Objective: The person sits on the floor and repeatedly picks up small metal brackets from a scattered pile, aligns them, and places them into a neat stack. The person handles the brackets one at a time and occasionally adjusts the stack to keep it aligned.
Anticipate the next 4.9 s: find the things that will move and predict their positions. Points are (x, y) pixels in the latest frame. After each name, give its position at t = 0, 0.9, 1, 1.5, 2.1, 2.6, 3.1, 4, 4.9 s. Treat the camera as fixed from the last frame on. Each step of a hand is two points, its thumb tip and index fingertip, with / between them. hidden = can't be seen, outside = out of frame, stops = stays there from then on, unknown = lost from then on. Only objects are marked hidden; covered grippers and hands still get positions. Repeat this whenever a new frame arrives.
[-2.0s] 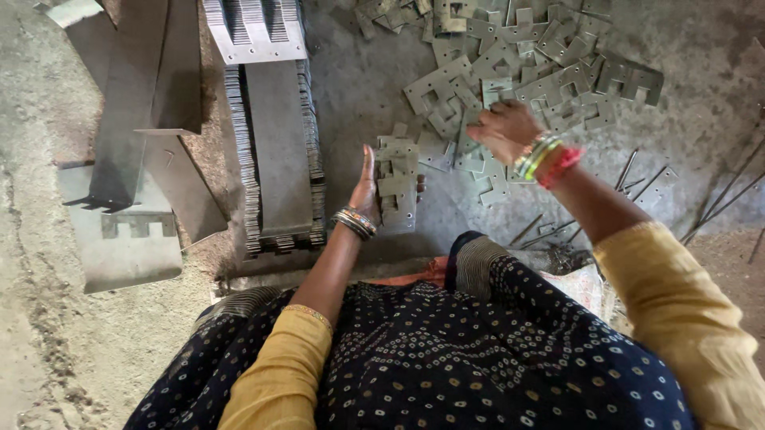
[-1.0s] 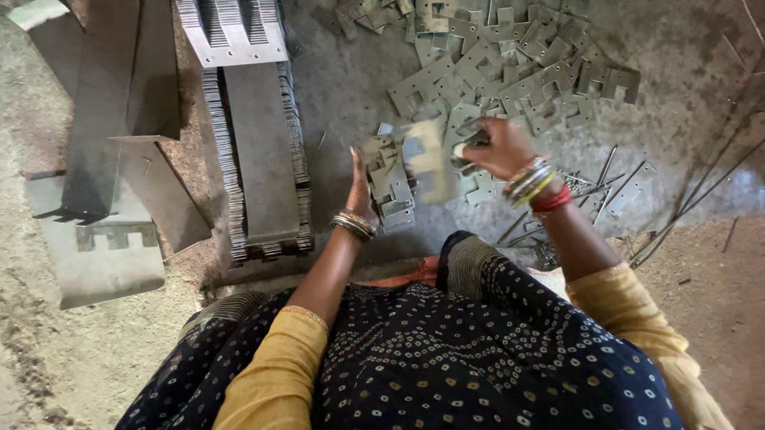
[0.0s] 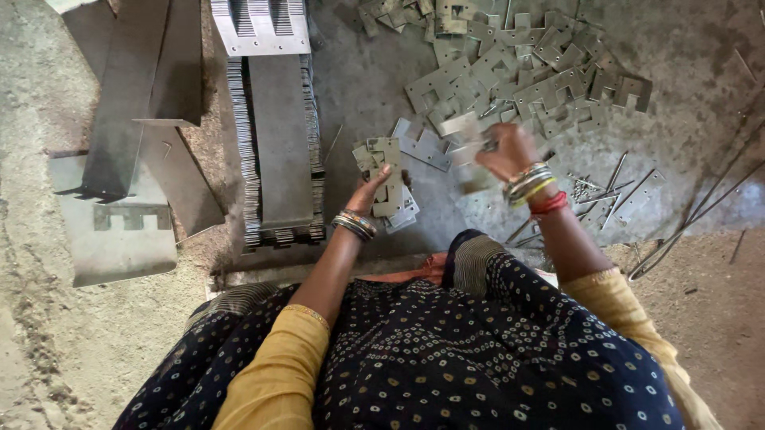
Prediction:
bunch of notched metal brackets: (386, 182) (402, 183) (406, 187) (422, 181) (418, 190) (415, 188) (418, 188) (415, 184) (431, 181)
left hand: (388, 166)/(400, 170) (367, 155)/(398, 160) (379, 155)/(411, 166) (401, 156)/(429, 164) (400, 163)/(428, 173) (401, 163)/(424, 172) (407, 164)/(425, 174) (413, 168)/(429, 182) (425, 176)/(434, 177)
right hand: (478, 156)/(481, 139) (507, 157)/(510, 132) (521, 160)/(526, 137) (509, 169)/(511, 146) (494, 185)/(517, 151) (497, 184)/(513, 155) (496, 187)/(510, 163) (565, 96)/(554, 82) (541, 135)/(540, 110)

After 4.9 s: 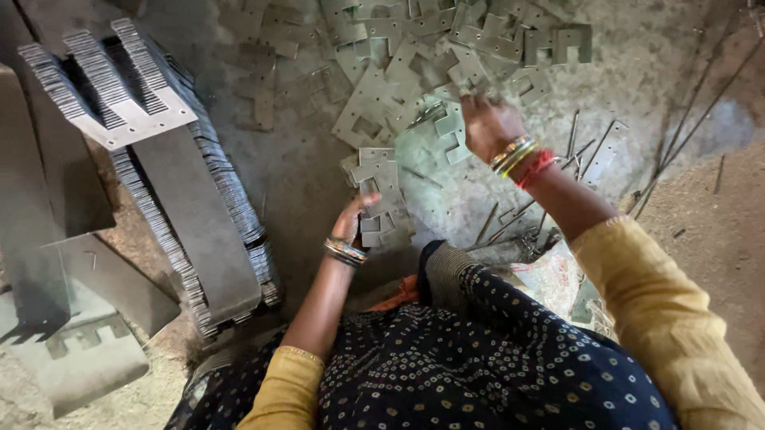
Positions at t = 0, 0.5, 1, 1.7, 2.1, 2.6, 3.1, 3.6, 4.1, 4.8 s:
bunch of notched metal brackets: (379, 198) (372, 202) (371, 203) (365, 203) (366, 206) (382, 202) (373, 194) (390, 209) (386, 214) (378, 207)
dark notched metal bracket: (558, 44) (558, 44) (558, 44) (558, 44) (527, 75) hidden hidden hidden hidden hidden
notched metal bracket: (588, 301) (588, 301) (588, 301) (588, 301) (588, 301) (588, 301) (588, 301) (588, 301) (615, 274) (442, 209)
left hand: (369, 196)/(383, 191) (346, 192)/(372, 192) (361, 199)/(367, 192) (342, 193)/(350, 186) (336, 197)/(360, 190) (349, 190)/(371, 183) (339, 191)/(361, 185) (359, 196)/(381, 194) (368, 208)/(384, 211) (359, 215)/(377, 209)
right hand: (470, 121)/(461, 97) (484, 68)/(483, 21) (464, 108)/(456, 85) (488, 109)/(472, 84) (547, 68)/(534, 59) (525, 62)/(523, 31) (519, 51)/(518, 40) (567, 172)/(572, 156) (599, 260)/(613, 265) (469, 167)/(464, 137)

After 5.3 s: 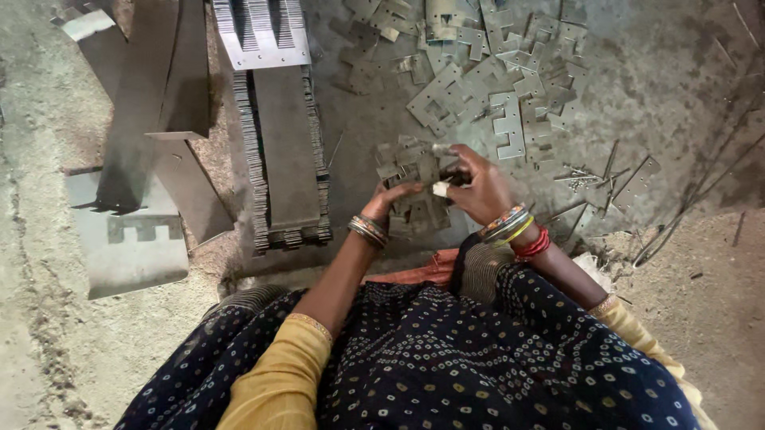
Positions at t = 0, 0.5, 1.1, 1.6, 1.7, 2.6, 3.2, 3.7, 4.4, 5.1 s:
bunch of notched metal brackets: (412, 185) (444, 203) (414, 193) (428, 192) (430, 193) (453, 198) (332, 92) (230, 13) (237, 47) (237, 47)
long bent wire tongs: (699, 179) (699, 179) (699, 179) (699, 179) (699, 179) (699, 179) (725, 178) (743, 177) outside outside
left hand: (399, 176)/(416, 176) (422, 209)/(428, 195) (388, 165)/(375, 158) (380, 162)/(377, 148) (380, 162)/(397, 151) (434, 210)/(442, 180) (340, 120)/(314, 88) (251, 92)/(239, 20) (416, 174)/(419, 128) (456, 135)/(433, 87)
right hand: (439, 189)/(446, 148) (447, 212)/(467, 168) (439, 213)/(446, 176) (439, 216)/(468, 167) (441, 217)/(468, 168) (593, 187)/(608, 176) (637, 233)/(679, 241) (657, 228)/(665, 234) (665, 220)/(676, 216) outside

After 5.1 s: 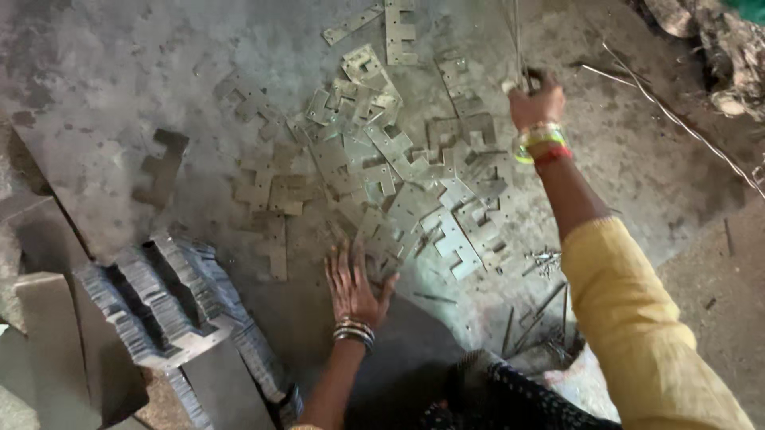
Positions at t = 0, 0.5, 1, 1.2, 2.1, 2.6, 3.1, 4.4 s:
long bent wire tongs: (518, 30) (499, 3) outside outside (512, 115) (459, 156) (380, 179) (381, 222)
left hand: (396, 277)/(355, 244) (399, 281)/(360, 246) (400, 278)/(360, 243) (402, 279)/(362, 245) (412, 295)/(371, 259) (366, 416)/(365, 369) outside outside
right hand: (512, 87)/(530, 74) outside (469, 40)/(485, 20) outside (497, 207)/(511, 175) (502, 248)/(505, 210) (446, 252)/(445, 220) (474, 272)/(465, 245)

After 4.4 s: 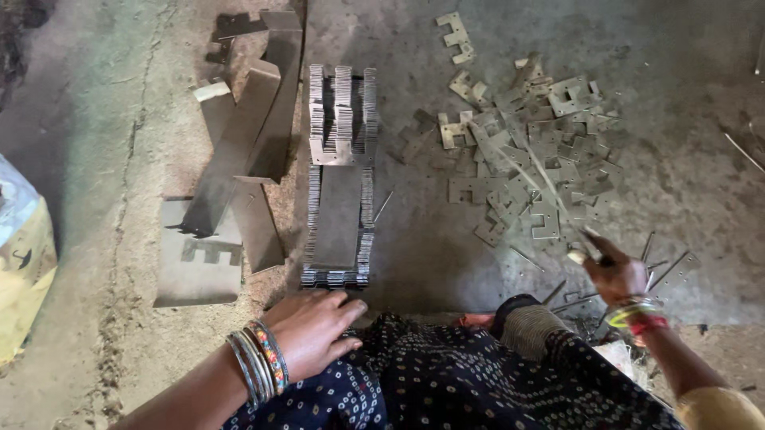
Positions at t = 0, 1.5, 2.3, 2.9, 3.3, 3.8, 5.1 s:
bunch of notched metal brackets: hidden hidden hidden hidden hidden (485, 220) (469, 217)
long bent wire tongs: (532, 179) (553, 196) (591, 233) (696, 220) stops
left hand: (355, 345)/(355, 304) (355, 357)/(352, 314) (370, 360)/(370, 314) (368, 349)/(367, 310) (399, 336)/(406, 303) (468, 192)/(476, 207) (450, 192)/(478, 203)
right hand: (586, 258)/(590, 232) (588, 266)/(598, 247) (585, 299)/(598, 277) (673, 268)/(708, 239) (555, 199)/(568, 181) (552, 203)/(540, 186) (529, 194)/(532, 172)

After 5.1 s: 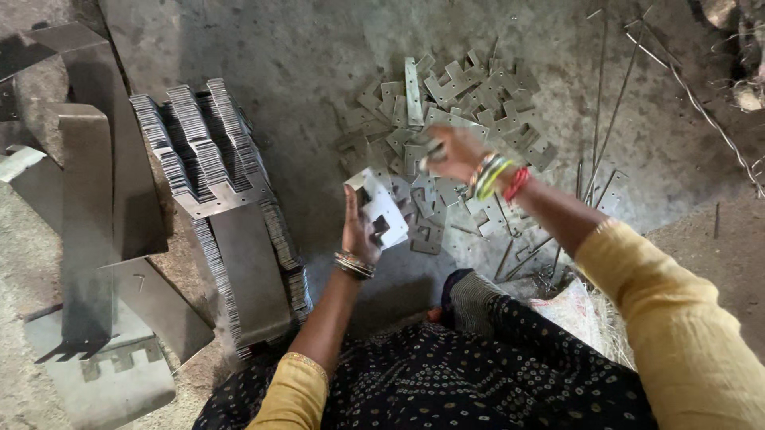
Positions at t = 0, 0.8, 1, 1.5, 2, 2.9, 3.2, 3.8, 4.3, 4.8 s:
bunch of notched metal brackets: (378, 208) (370, 209) (367, 212) (372, 223) (369, 223) (381, 230) (380, 233) (382, 243) (378, 235) (392, 236)
left hand: (346, 190)/(383, 187) (333, 197)/(377, 194) (339, 196)/(380, 203) (352, 202)/(379, 204) (345, 204)/(368, 202) (354, 202)/(390, 205) (355, 203)/(392, 209) (349, 205)/(391, 210) (339, 206)/(373, 203) (384, 222)/(397, 223)
right hand: (434, 159)/(430, 133) (446, 171)/(438, 142) (447, 170)/(444, 141) (447, 166)/(444, 145) (438, 196)/(437, 167) (460, 222)/(446, 195) (453, 205)/(444, 195) (436, 205)/(418, 197) (411, 221)/(414, 198) (478, 178)/(480, 159)

